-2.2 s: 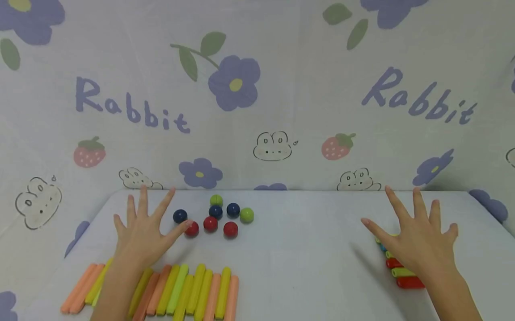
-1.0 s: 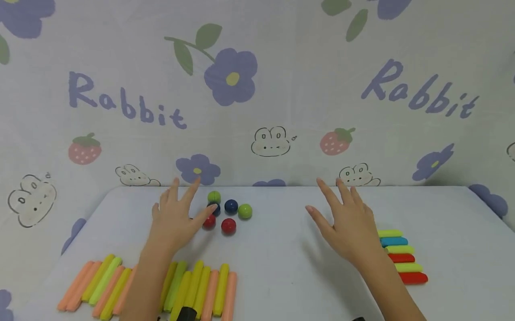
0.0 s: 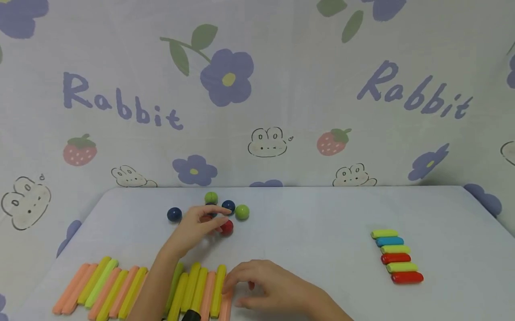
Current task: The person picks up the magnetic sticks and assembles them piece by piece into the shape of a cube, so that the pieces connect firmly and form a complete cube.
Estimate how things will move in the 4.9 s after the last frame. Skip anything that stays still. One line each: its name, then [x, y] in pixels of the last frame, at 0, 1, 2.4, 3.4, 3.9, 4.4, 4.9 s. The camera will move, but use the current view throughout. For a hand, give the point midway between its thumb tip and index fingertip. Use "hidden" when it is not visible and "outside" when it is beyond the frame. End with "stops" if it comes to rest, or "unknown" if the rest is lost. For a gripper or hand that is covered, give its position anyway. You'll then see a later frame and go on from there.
red magnetic ball: [227, 227] [227, 229] [252, 213] [298, 196] [318, 205] [319, 205] [316, 210]
long peach magnetic stick: [225, 301] [239, 304] [267, 234] [284, 222] [289, 215] stops
green magnetic ball: [242, 212] [242, 212] [242, 212] [247, 223] [262, 224] [260, 217] [262, 213]
left hand: [235, 211] [240, 221] [249, 201] [260, 218] [273, 219] [272, 212] [270, 208]
right hand: [236, 283] [247, 288] [270, 234] [284, 217] [287, 212] [299, 202] [315, 199]

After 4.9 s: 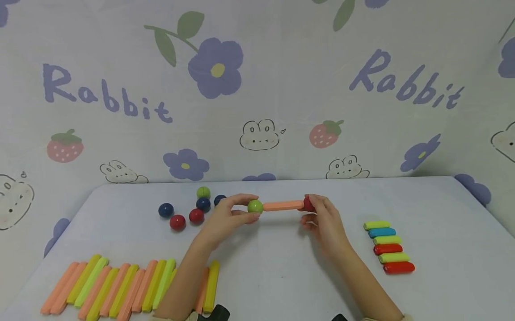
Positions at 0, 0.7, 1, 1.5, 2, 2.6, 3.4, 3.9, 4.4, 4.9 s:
red magnetic ball: [309, 203] [299, 208] [297, 211] [297, 211] [297, 211] [297, 211] [297, 211] [297, 211] [305, 240] [309, 270]
long peach magnetic stick: [283, 205] [274, 210] [272, 212] [271, 213] [271, 213] [271, 213] [271, 213] [272, 209] [284, 223] [294, 243]
green magnetic ball: [255, 208] [248, 211] [247, 213] [245, 213] [245, 213] [245, 213] [245, 213] [246, 208] [263, 209] [280, 218]
long yellow magnetic stick: [211, 286] [211, 286] [211, 286] [211, 286] [211, 286] [250, 302] [244, 255] [242, 232] [245, 225] [256, 227]
left hand: [263, 203] [252, 203] [249, 204] [236, 212] [220, 244] [257, 282] [252, 239] [248, 219] [253, 215] [262, 218]
right hand: [308, 193] [301, 202] [300, 204] [300, 205] [300, 205] [300, 205] [300, 205] [300, 204] [295, 208] [289, 213]

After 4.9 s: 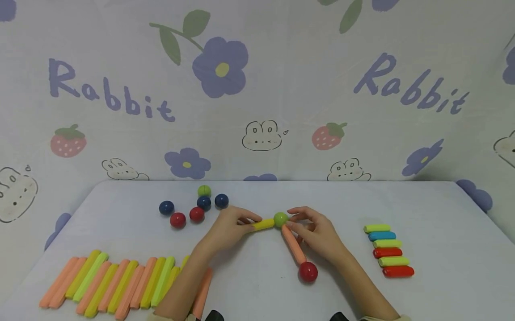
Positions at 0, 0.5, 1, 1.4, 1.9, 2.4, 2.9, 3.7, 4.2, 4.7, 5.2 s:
red magnetic ball: [308, 272] [312, 283] [310, 282] [310, 282] [310, 282] [309, 280] [308, 275] [307, 275] [307, 275] [307, 275] [301, 276]
long peach magnetic stick: [294, 244] [300, 253] [300, 251] [300, 251] [300, 251] [300, 249] stops
green magnetic ball: [281, 219] [289, 226] [289, 225] [290, 224] [290, 222] [291, 220] [295, 217] stops
long yellow magnetic stick: [257, 227] [264, 229] [264, 227] [264, 227] [264, 227] [265, 222] [269, 218] stops
red magnetic ball: [196, 215] [196, 215] [196, 215] [196, 216] [207, 216] [238, 222] [243, 219] [244, 217] stops
long peach magnetic stick: [203, 293] [203, 293] [203, 293] [203, 293] [203, 293] [203, 293] [203, 293] [203, 293] [211, 302] [221, 296] [235, 250]
left hand: [263, 218] [264, 218] [226, 198] [211, 204] [223, 211] [248, 214] [247, 212] [223, 244] [237, 279] [247, 269] [250, 225]

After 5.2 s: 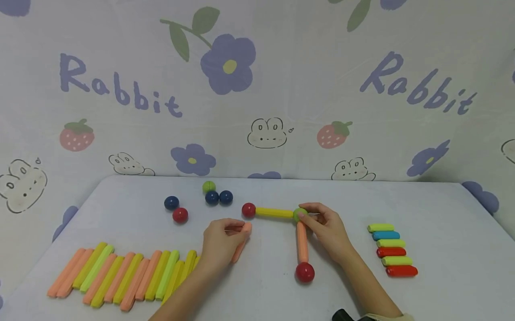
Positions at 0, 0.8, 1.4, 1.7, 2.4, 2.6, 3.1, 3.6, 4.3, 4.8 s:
red magnetic ball: [304, 273] [293, 277] [256, 308] [256, 309] [255, 304] [255, 302] [253, 296] stops
long peach magnetic stick: [303, 243] [299, 247] [285, 291] [287, 294] [286, 290] [285, 288] [284, 284] stops
green magnetic ball: [300, 216] [303, 219] [311, 274] [315, 279] [315, 276] [314, 275] [313, 273] stops
long yellow magnetic stick: [274, 213] [281, 210] [298, 244] [304, 250] [304, 245] stops
red magnetic ball: [249, 210] [258, 200] [287, 218] [293, 221] [297, 217] stops
long peach magnetic stick: [241, 243] [245, 217] [266, 224] [271, 226] [271, 221] [271, 220] stops
dark blue magnetic ball: [226, 197] [226, 197] [226, 197] [226, 197] [226, 197] [226, 198] [241, 210] [249, 213] [249, 219] [247, 218]
left hand: [254, 221] [258, 202] [278, 214] [283, 215] [244, 191] [241, 195] [253, 203] [259, 207] [252, 209] [222, 228]

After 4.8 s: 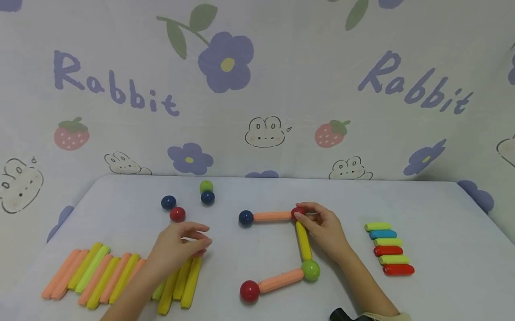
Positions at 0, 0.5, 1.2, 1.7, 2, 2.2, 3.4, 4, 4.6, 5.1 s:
red magnetic ball: [249, 291] [249, 291] [249, 291] [249, 291] [249, 291] [250, 287] [245, 269] stops
long peach magnetic stick: [281, 281] [281, 281] [281, 281] [281, 281] [281, 281] [282, 279] [277, 268] stops
long yellow magnetic stick: [192, 282] [193, 283] [211, 287] [237, 256] [244, 258] [247, 254] [245, 240] stops
long yellow magnetic stick: [182, 279] [182, 279] [182, 279] [182, 279] [182, 279] [182, 279] hidden [194, 274] [200, 276] [206, 270]
short lime magnetic stick: [377, 226] [377, 226] [377, 226] [377, 226] [377, 226] [377, 226] [377, 226] [377, 226] [375, 223] [371, 216]
left hand: [220, 228] [217, 250] [235, 262] [241, 228] [249, 235] [253, 234] [236, 226] [213, 247] [221, 259] [224, 255]
right hand: [297, 206] [298, 206] [297, 206] [297, 207] [297, 206] [297, 206] [303, 202] [356, 197] [362, 215] [360, 210]

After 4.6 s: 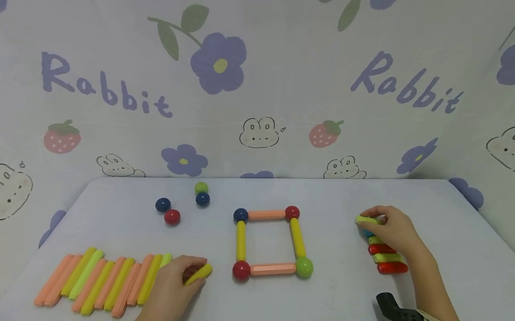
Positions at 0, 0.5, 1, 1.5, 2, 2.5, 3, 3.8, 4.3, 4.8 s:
long yellow magnetic stick: [195, 279] [200, 275] [212, 253] [241, 229] [254, 231] [255, 236] [260, 245] stops
short lime magnetic stick: [369, 221] [365, 215] [342, 207] [308, 209] [285, 221] [286, 220] [284, 216] [281, 218] [281, 222] [281, 224]
left hand: [217, 260] [220, 256] [232, 237] [256, 217] [268, 221] [270, 226] [272, 226] [244, 213] stops
right hand: [356, 214] [355, 209] [332, 202] [302, 204] [283, 216] [283, 214] [285, 206] [290, 208] [291, 212] [292, 212]

